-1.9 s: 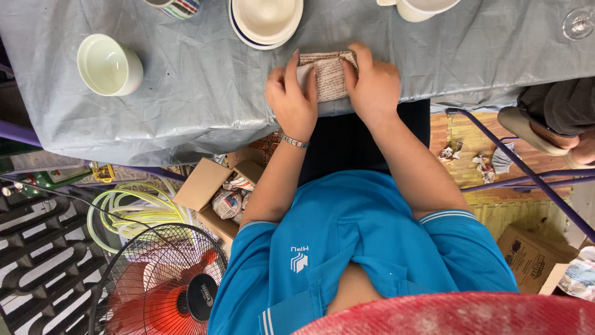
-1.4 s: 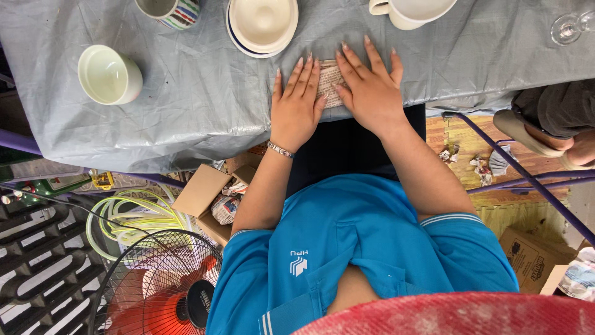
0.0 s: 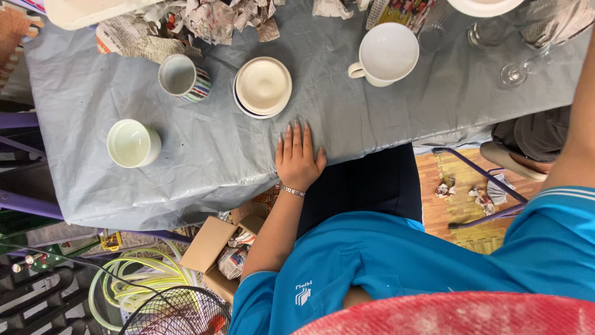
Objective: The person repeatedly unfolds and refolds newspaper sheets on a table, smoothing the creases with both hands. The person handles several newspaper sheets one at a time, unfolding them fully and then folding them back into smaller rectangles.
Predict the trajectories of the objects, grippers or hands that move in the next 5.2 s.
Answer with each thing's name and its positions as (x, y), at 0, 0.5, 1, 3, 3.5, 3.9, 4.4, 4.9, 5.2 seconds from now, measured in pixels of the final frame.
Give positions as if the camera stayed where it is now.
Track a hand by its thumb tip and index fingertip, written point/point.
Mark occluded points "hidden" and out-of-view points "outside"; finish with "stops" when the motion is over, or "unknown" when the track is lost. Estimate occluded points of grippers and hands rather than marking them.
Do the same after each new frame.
newspaper sheet with red headline: (554, 22) (554, 22) (554, 22) (552, 142) (331, 122) (326, 125) (332, 134) (331, 139) (330, 142)
left hand: (322, 142)/(307, 120) (325, 144)/(311, 122) (323, 136)/(308, 115) (317, 130)/(309, 117) (330, 121)/(318, 89) (329, 127)/(315, 104) (340, 147)/(321, 119) (322, 137)/(321, 122) (317, 137)/(323, 129)

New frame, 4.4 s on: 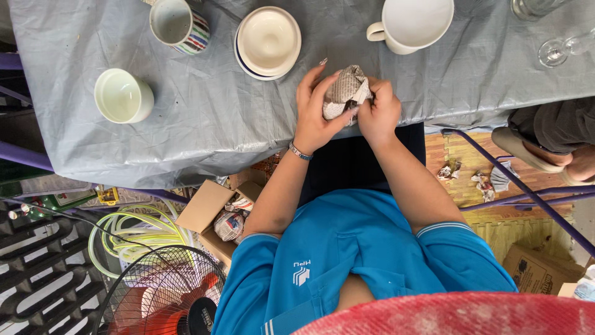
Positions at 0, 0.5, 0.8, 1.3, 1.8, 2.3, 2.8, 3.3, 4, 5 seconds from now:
newspaper sheet with red headline: (347, 91) (345, 97) (344, 100) (346, 99) (332, 104) (330, 116) (332, 102) (336, 88) (341, 79) (339, 60)
left hand: (352, 110)/(334, 77) (333, 97)/(334, 80) (328, 97)/(335, 89) (315, 95)/(327, 99) (319, 96)/(316, 90) (315, 99)/(321, 97) (289, 89)/(299, 94) (330, 103)/(317, 85) (317, 85)/(317, 73) (317, 65)/(317, 54)
right hand: (357, 79)/(366, 77) (358, 92)/(357, 68) (357, 93)/(353, 79) (366, 85)/(361, 69) (332, 144)/(345, 72) (334, 137)/(339, 90) (338, 126)/(360, 75) (340, 111)/(366, 66) (337, 107)/(367, 57) (341, 95)/(367, 45)

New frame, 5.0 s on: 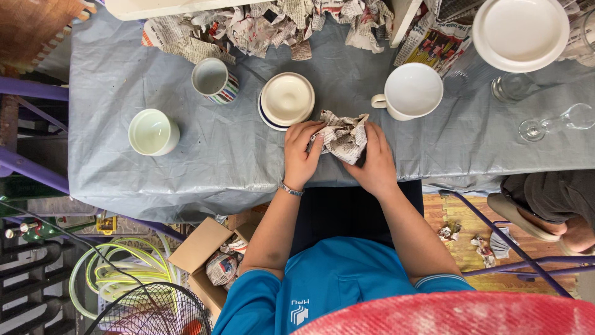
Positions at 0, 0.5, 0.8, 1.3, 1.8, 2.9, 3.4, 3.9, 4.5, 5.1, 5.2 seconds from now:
newspaper sheet with red headline: (343, 136) (344, 139) (344, 139) (344, 144) (342, 147) (335, 152) (337, 171) (361, 174) (338, 161) (313, 148) (309, 145)
small blue-and-white floral cup: hidden hidden hidden hidden hidden hidden hidden (342, 151) (353, 156) (338, 77) (332, 70)
right hand: (343, 160)/(368, 121) (343, 163)/(369, 125) (343, 164)/(369, 125) (344, 167)/(369, 128) (341, 172)/(367, 132) (348, 178)/(383, 137) (356, 185)/(367, 171) (398, 162)/(407, 164) (346, 180)/(353, 170) (332, 92)/(335, 83) (319, 81)/(324, 74)

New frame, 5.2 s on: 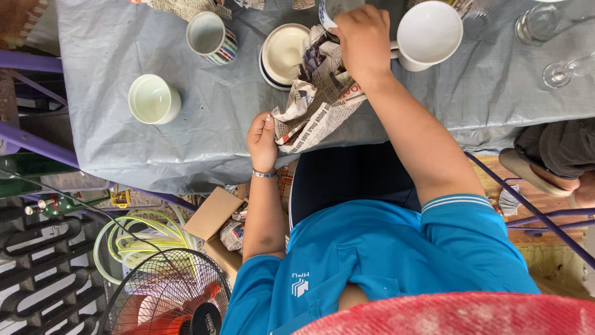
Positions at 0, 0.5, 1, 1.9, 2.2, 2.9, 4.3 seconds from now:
newspaper sheet with red headline: (318, 95) (328, 106) (374, 120) (381, 126) (368, 120) (379, 111) (381, 127)
left hand: (270, 110)/(278, 106) (268, 117)/(272, 109) (311, 133)/(309, 119) (316, 131)/(321, 110) (307, 122)/(314, 131) (391, 153)/(379, 124) (364, 147)/(371, 117)
right hand: (326, 24)/(331, 15) (350, 115)/(342, 103) (353, 148)/(354, 125) (364, 148)/(375, 113) (366, 150)/(387, 109) (363, 145)/(366, 119) (467, 154)/(465, 149)

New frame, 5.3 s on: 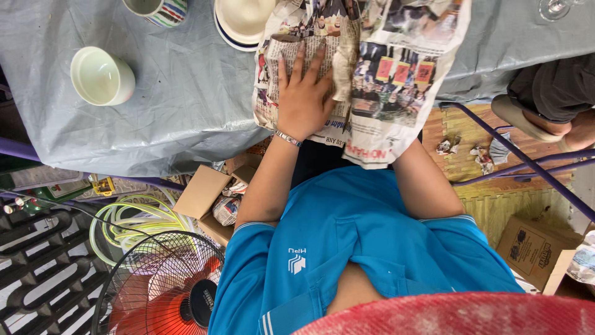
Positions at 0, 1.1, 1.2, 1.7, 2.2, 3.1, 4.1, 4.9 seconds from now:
newspaper sheet with red headline: (358, 74) (322, 67) (317, 67) (316, 63) (312, 72) (331, 71) (329, 98) (331, 98)
left hand: (336, 92)/(334, 62) (313, 64)/(313, 38) (291, 56)/(296, 34) (318, 105)/(321, 80) (291, 121)/(296, 91) (288, 109)/(287, 103) (299, 132)/(286, 110) (294, 136)/(295, 131)
right hand: (397, 65)/(370, 54) (318, 100)/(326, 54) (313, 113)/(314, 63) (305, 100)/(294, 69) (350, 129)/(334, 104) (374, 97)/(374, 86) (373, 108)/(373, 107) (369, 105)/(374, 100)

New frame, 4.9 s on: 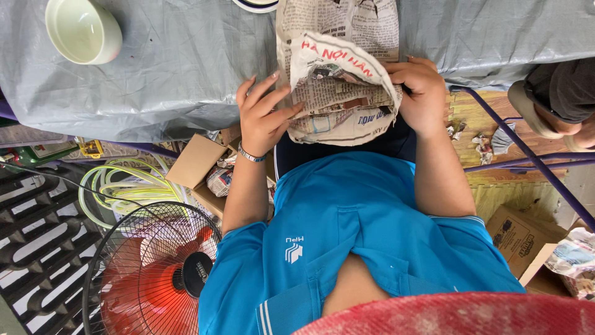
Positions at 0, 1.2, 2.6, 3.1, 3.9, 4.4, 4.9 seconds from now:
newspaper sheet with red headline: (339, 74) (338, 21) (350, 59) (352, 62) (326, 44) (324, 39) (321, 60)
left hand: (297, 112)/(298, 108) (294, 34)/(273, 6) (344, 67)/(338, 26) (347, 66)/(340, 25) (319, 53)/(314, 19) (328, 78)/(331, 50) (317, 120)/(328, 75)
right hand: (379, 85)/(385, 80) (398, 8)/(405, 11) (382, 88)/(394, 66) (378, 95)/(372, 91) (312, 113)/(306, 75) (317, 84)/(315, 56) (339, 105)/(327, 85)

